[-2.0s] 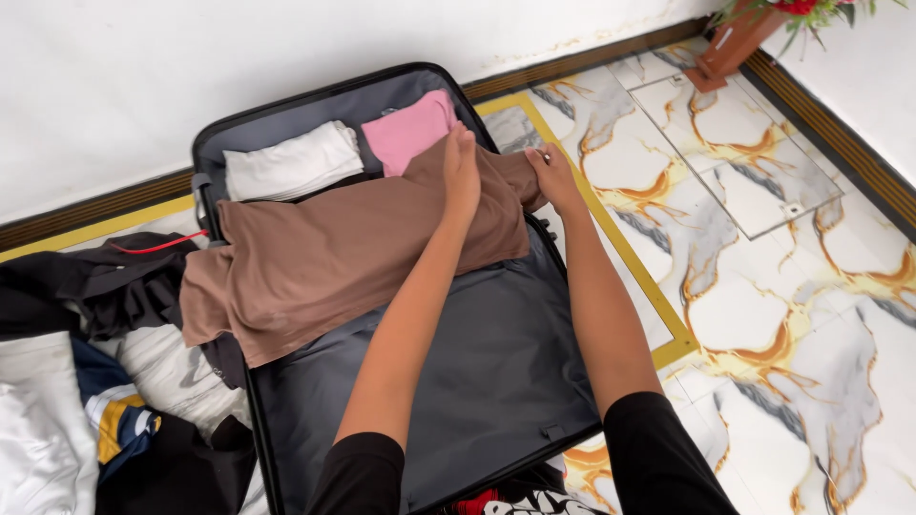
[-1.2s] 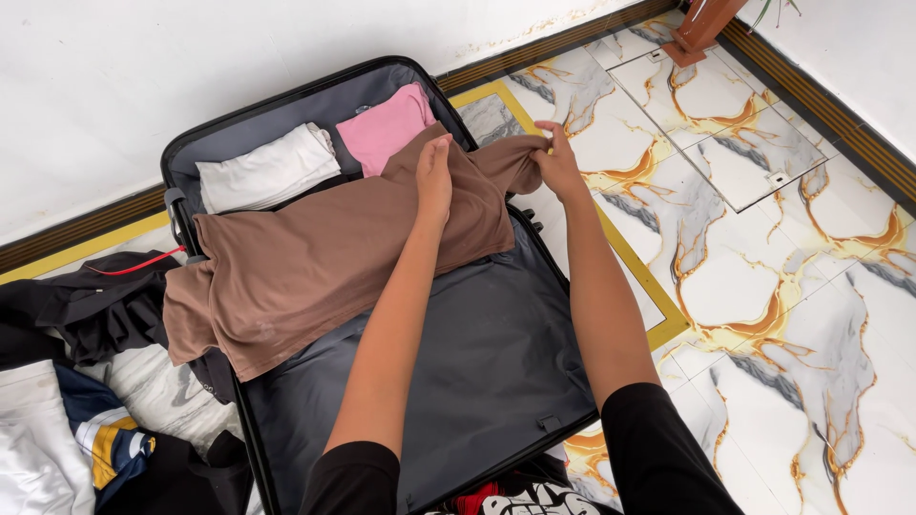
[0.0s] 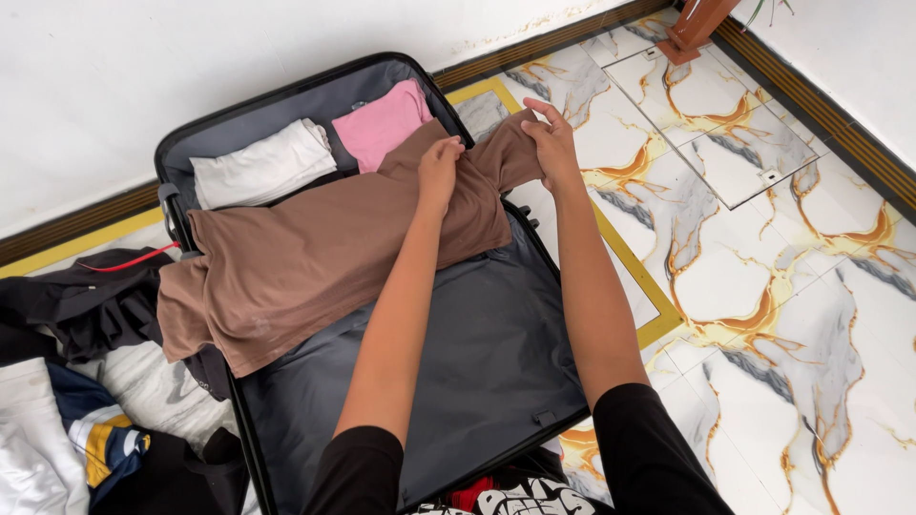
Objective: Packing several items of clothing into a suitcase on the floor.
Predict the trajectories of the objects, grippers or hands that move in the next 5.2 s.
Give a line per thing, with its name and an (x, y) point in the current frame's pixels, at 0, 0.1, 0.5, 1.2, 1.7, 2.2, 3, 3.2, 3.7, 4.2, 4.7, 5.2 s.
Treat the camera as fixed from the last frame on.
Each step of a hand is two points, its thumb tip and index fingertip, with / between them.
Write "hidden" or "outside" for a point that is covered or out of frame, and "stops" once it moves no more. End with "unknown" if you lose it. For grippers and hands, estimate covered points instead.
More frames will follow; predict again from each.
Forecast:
brown T-shirt: (343, 246) (340, 246) (340, 251) (333, 256) (331, 259) (327, 249) (339, 255) (339, 255) (345, 257) (346, 253) (328, 267) (318, 277)
left hand: (453, 142)/(458, 137) (450, 137)/(458, 131) (460, 129)/(473, 112) (435, 120)/(434, 112) (423, 136)/(422, 128) (427, 156)/(418, 140) (163, 182)/(187, 167) (90, 254)/(108, 231) (119, 314)/(139, 299) (170, 303)/(176, 303) (86, 321)/(92, 318) (63, 320)/(43, 328)
right hand: (524, 126)/(523, 104) (522, 127)/(523, 99) (484, 148)/(479, 99) (488, 165)/(484, 149) (463, 193)/(464, 178) (447, 178)/(456, 187) (353, 136)/(357, 105) (273, 173)/(276, 144) (176, 308)/(197, 252) (185, 306)/(190, 259) (192, 310)/(169, 264) (190, 310)/(170, 255)

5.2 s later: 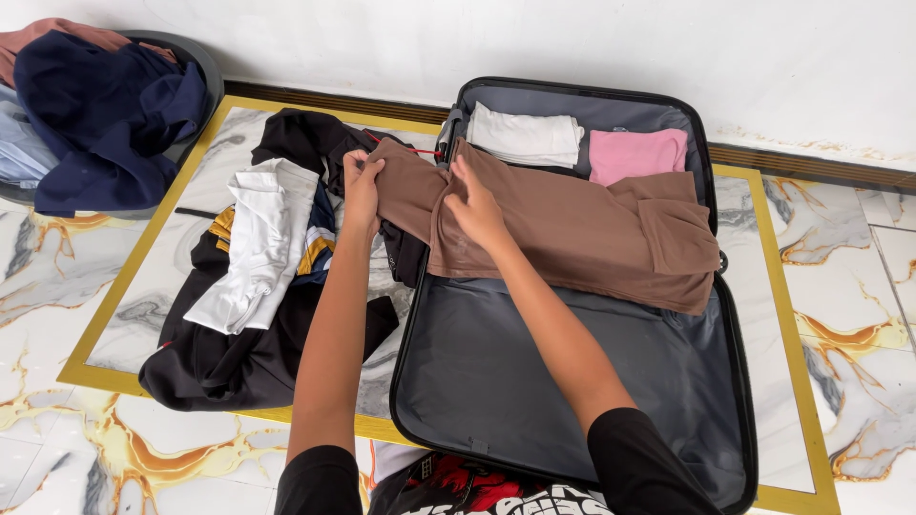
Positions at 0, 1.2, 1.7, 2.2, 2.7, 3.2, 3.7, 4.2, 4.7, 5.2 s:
brown T-shirt: (561, 229) (567, 237) (567, 237) (564, 230) (569, 223) (572, 224) (577, 227) (568, 229) (579, 218) (567, 220)
left hand: (379, 159)/(367, 157) (493, 166)/(494, 159) (530, 204)/(507, 179) (475, 143)/(458, 147) (467, 145)/(457, 140) (468, 136)/(461, 135) (464, 131)/(463, 116) (470, 157)/(479, 124) (480, 175)/(490, 141) (473, 176)/(470, 149)
right hand: (447, 200)/(458, 156) (545, 162)/(557, 140) (573, 207)/(593, 196) (685, 167)/(697, 169) (683, 172)/(690, 167) (695, 177)/(710, 165) (629, 148)/(648, 126) (532, 185)/(552, 165) (573, 145)/(580, 134) (568, 148)/(577, 144)

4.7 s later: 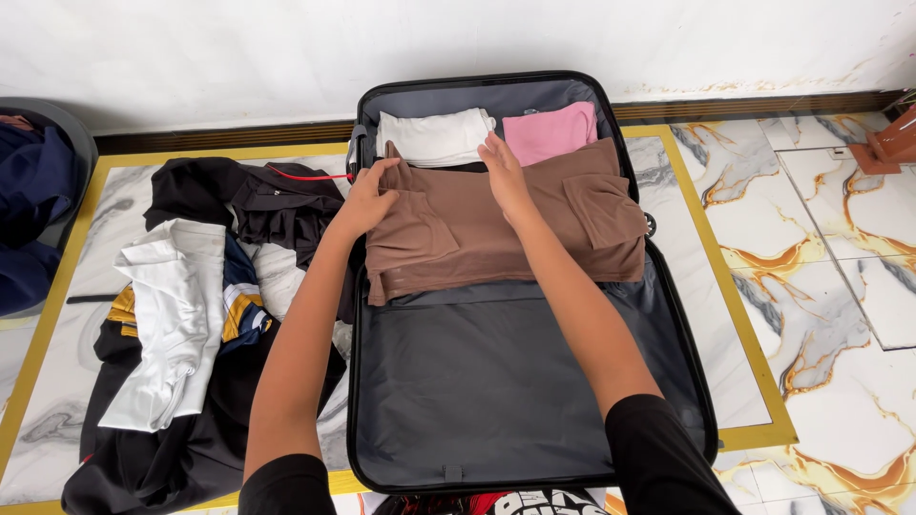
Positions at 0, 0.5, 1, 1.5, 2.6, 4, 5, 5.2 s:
brown T-shirt: (498, 229) (489, 230) (488, 236) (511, 226) (561, 229) (578, 222) (571, 209) (568, 204)
left hand: (394, 195)/(396, 157) (388, 197)/(378, 169) (386, 198)/(365, 157) (395, 199)/(370, 150) (468, 156)/(471, 134) (521, 185)/(505, 177) (514, 164)/(504, 154) (511, 162)/(494, 164)
right hand: (482, 145)/(488, 131) (477, 150)/(487, 141) (471, 153)/(478, 144) (478, 185)/(487, 158) (509, 154)/(470, 154) (608, 164)/(617, 144) (604, 158)/(624, 133) (610, 147)/(627, 126)

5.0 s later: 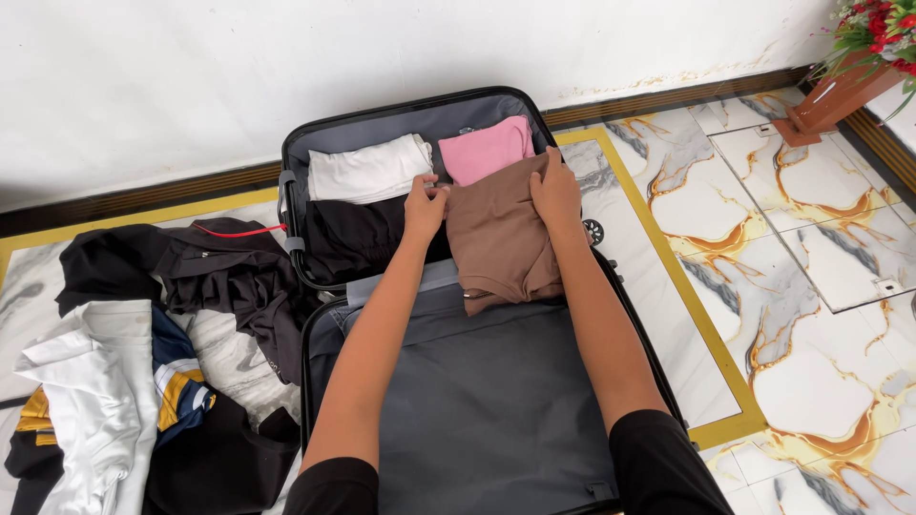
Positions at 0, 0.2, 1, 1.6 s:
right hand: (535, 173)/(551, 146) (539, 162)/(551, 140) (520, 168)/(523, 159) (552, 142)/(548, 148)

